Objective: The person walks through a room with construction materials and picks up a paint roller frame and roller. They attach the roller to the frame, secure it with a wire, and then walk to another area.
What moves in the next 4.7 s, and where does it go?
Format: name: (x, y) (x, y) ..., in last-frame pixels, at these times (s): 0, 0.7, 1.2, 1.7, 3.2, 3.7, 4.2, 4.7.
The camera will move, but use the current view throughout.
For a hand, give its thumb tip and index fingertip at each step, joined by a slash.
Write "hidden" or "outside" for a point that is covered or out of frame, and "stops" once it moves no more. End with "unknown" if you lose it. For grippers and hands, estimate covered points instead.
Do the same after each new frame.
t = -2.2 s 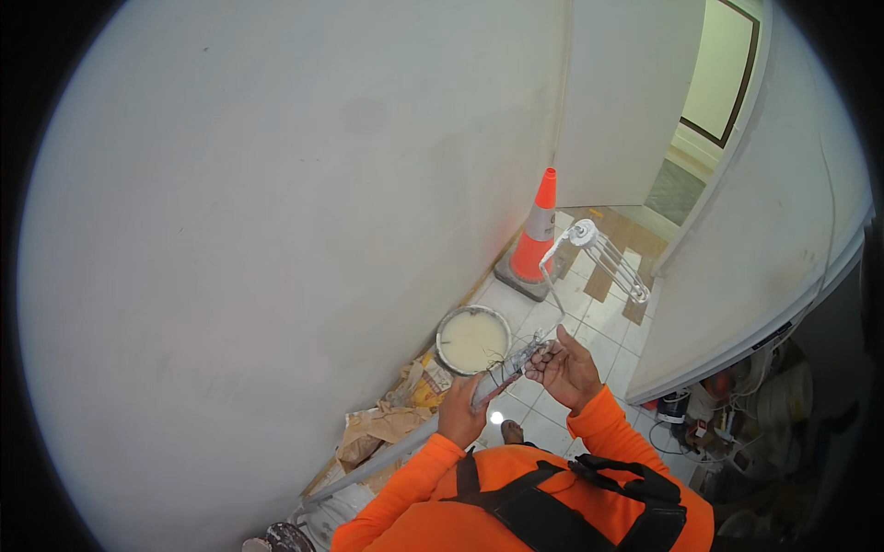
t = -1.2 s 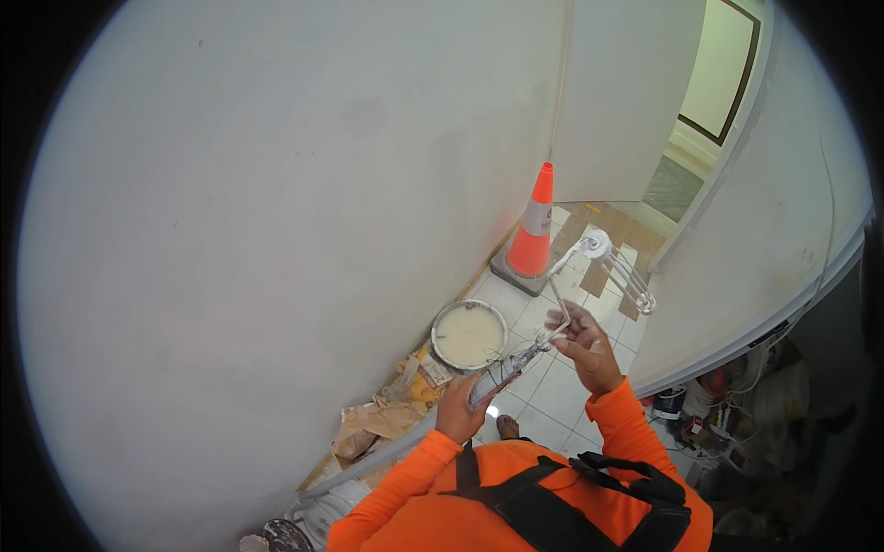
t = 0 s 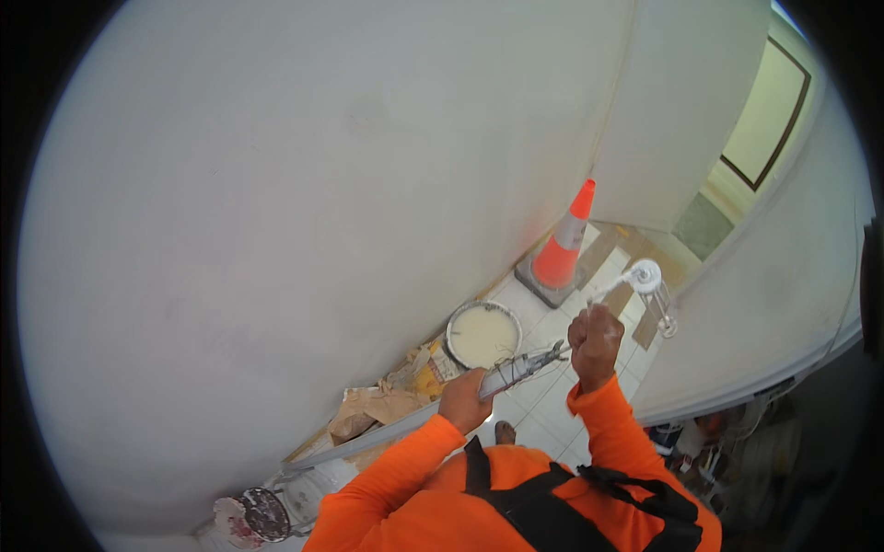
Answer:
left hand: (496, 387)/(490, 373) (491, 386)/(486, 371) (496, 391)/(489, 377) (494, 398)/(485, 379) (497, 409)/(486, 385) (495, 404)/(482, 380) (497, 392)/(487, 371) (497, 389)/(484, 368)
right hand: (597, 304)/(587, 331) (572, 350)/(555, 349) (570, 356)/(560, 362) (564, 359)/(550, 377) (566, 366)/(573, 383) (562, 363)/(566, 381) (564, 352)/(550, 365) (564, 351)/(555, 360)

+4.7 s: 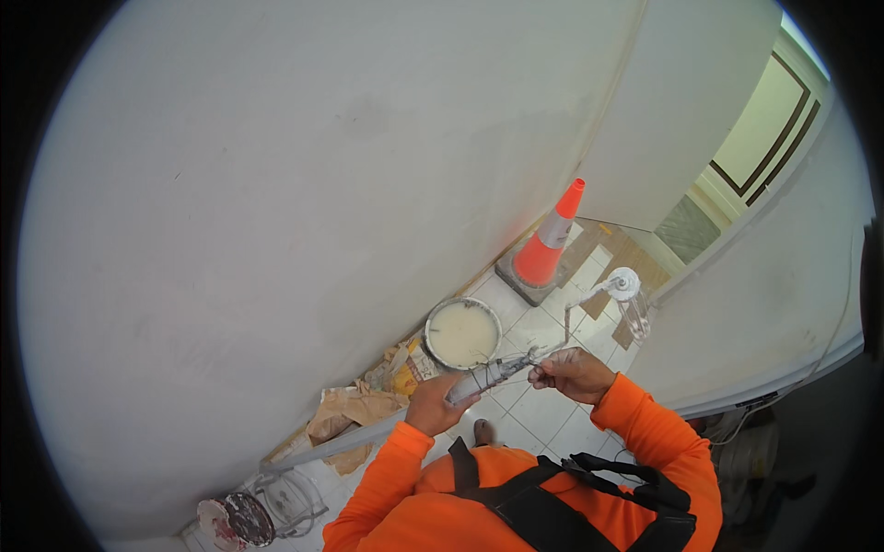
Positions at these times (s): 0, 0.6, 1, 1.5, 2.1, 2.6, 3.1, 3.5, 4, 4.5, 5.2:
paint roller frame wired to a gray extension pole: (495, 373) (474, 365) (481, 375) (478, 398) (474, 408) (466, 392) (466, 378) (468, 392) (461, 395) (461, 390) (464, 380)
left hand: (476, 398)/(463, 376) (461, 391)/(445, 368) (461, 396)/(448, 376) (455, 415)/(443, 394) (448, 420)/(437, 402) (443, 410)/(429, 386) (448, 401)/(437, 367) (448, 412)/(436, 380) (443, 416)/(429, 378) (444, 410)/(430, 370) (445, 402)/(424, 368)
right hand: (545, 363)/(536, 371) (538, 350)/(524, 347) (532, 365)/(516, 363) (534, 394)/(528, 390) (536, 400)/(534, 393) (534, 382)/(518, 380) (530, 353)/(535, 395) (530, 370)/(543, 398) (521, 377)/(541, 399) (521, 367)/(539, 395) (523, 368)/(507, 382)

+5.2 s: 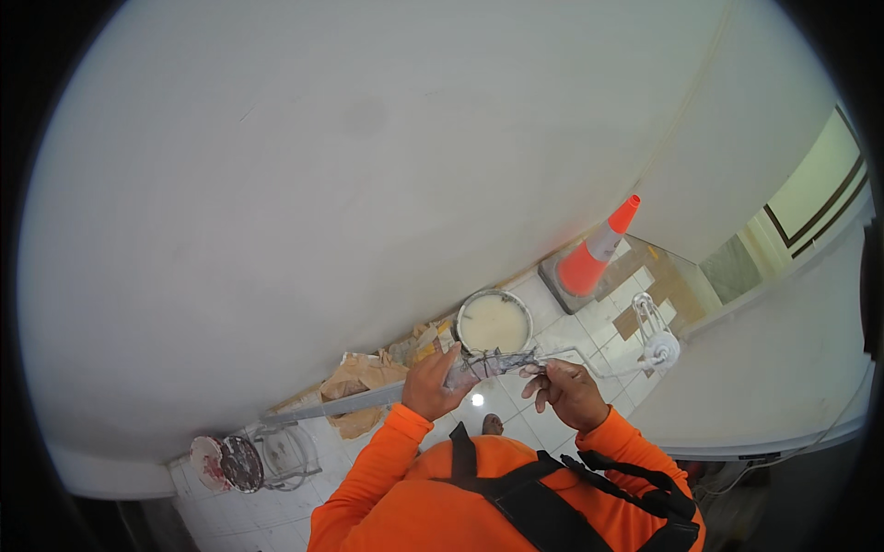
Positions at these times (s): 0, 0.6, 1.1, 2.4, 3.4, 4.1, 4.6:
left hand: (468, 384)/(456, 346) (477, 388)/(466, 354) (471, 383)/(460, 354) (466, 379)/(458, 353) (468, 385)/(461, 358) (472, 393)/(461, 359) (471, 402)/(465, 363)
right hand: (553, 364)/(534, 375) (555, 372)/(546, 374) (550, 366)/(543, 366) (532, 368)/(541, 360) (544, 367)/(540, 367) (506, 390)/(503, 377) (539, 379)/(535, 360)

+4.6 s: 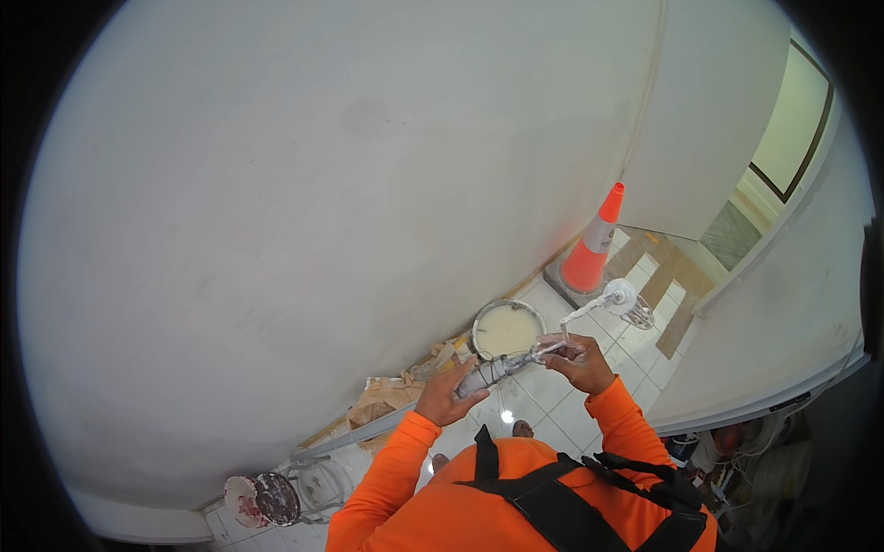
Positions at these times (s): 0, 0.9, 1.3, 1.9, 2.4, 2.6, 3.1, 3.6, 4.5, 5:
left hand: (486, 393)/(474, 357) (489, 390)/(480, 355) (493, 388)/(485, 353) (492, 390)/(494, 362) (493, 386)/(487, 358) (493, 379)/(479, 355) (495, 380)/(478, 369) (493, 393)/(480, 375) (486, 384)/(475, 355) (492, 382)/(478, 345)
right hand: (545, 359)/(538, 343) (540, 354)/(538, 337) (547, 346)/(543, 331) (549, 348)/(545, 331) (550, 341)/(548, 326) (560, 343)/(556, 337) (562, 342)/(547, 352) (546, 355)/(546, 363) (535, 349)/(530, 351) (537, 349)/(531, 346)

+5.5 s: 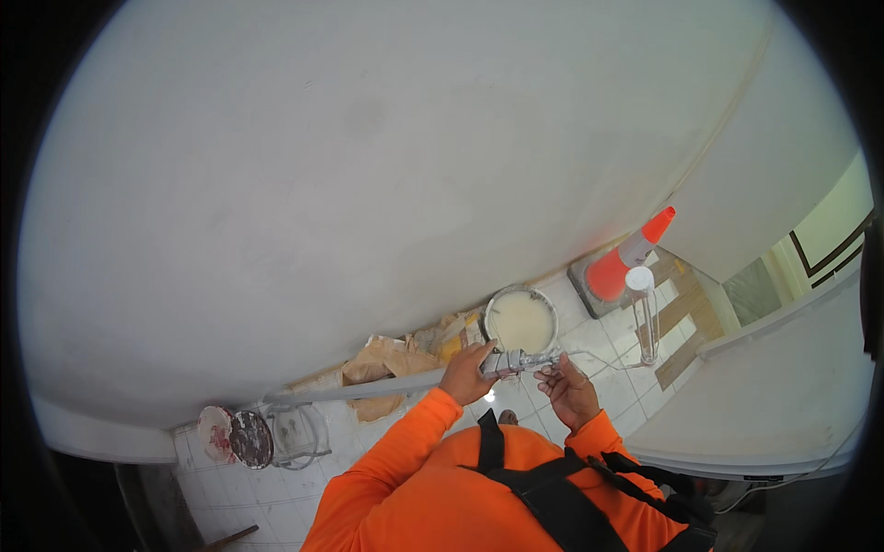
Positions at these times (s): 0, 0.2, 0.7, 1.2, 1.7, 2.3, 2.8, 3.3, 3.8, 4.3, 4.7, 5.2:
paint roller frame wired to a gray extension pole: (512, 362) (514, 367) (513, 364) (518, 362) (516, 367) (514, 373) (512, 368) (515, 372) (515, 369) (512, 368) (514, 377) (514, 391)
left hand: (501, 373)/(496, 340) (503, 378)/(501, 354) (506, 374)/(502, 353) (512, 374)/(507, 354) (503, 376)/(500, 355) (500, 383)/(496, 359) (504, 379)/(500, 356) (510, 383)/(506, 360) (513, 378)/(507, 355) (507, 377)/(502, 354) (505, 387)/(501, 365) (506, 407)/(509, 380)
right hand: (567, 354)/(552, 365) (569, 355)/(548, 373) (565, 352)/(555, 374) (567, 348)/(557, 371) (564, 364)/(551, 372) (542, 377)/(553, 377) (549, 380)/(556, 382) (543, 378)/(541, 383) (542, 370)/(539, 375) (547, 375)/(548, 374) (544, 383)/(545, 374) (558, 392)/(550, 390)

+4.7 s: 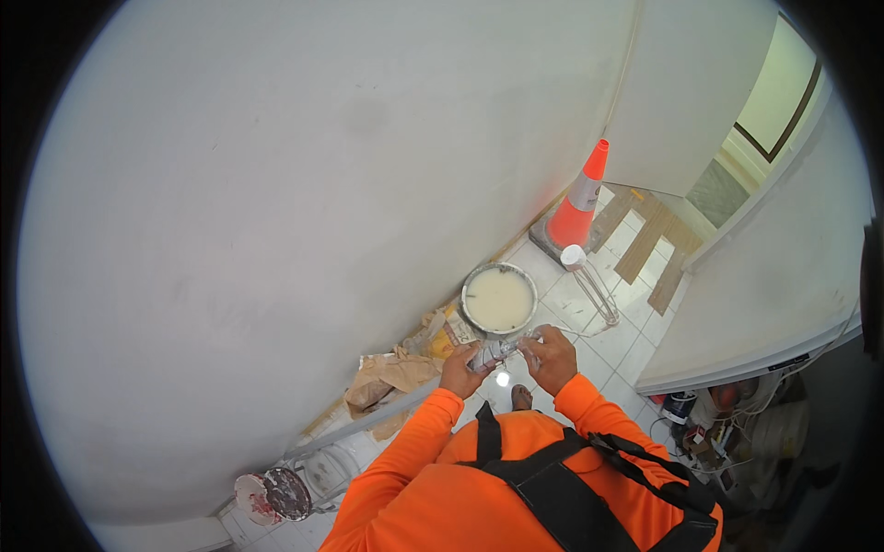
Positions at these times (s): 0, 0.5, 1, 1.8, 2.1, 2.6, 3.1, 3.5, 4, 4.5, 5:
paint roller frame wired to a gray extension pole: (496, 352) (503, 365) (495, 360) (491, 359) (490, 360) (476, 350) (486, 342) (484, 351) (460, 317) (468, 302) (476, 303)
left hand: (493, 364)/(482, 345) (501, 383)/(495, 357) (491, 390)/(483, 359) (487, 382)/(484, 354) (484, 382)/(482, 353) (470, 366)/(463, 337) (473, 359)/(468, 329) (476, 366)/(469, 335) (455, 335)/(444, 310) (459, 320)/(449, 290) (472, 315)/(455, 286)
right hand: (524, 348)/(522, 339) (544, 351)/(536, 352) (532, 364)/(523, 357) (520, 352)/(502, 351) (527, 347)/(504, 345) (533, 271)/(545, 226) (570, 269)/(550, 294) (558, 310)/(535, 334) (585, 276)/(544, 284) (569, 287)/(554, 287) (531, 279)/(541, 259)

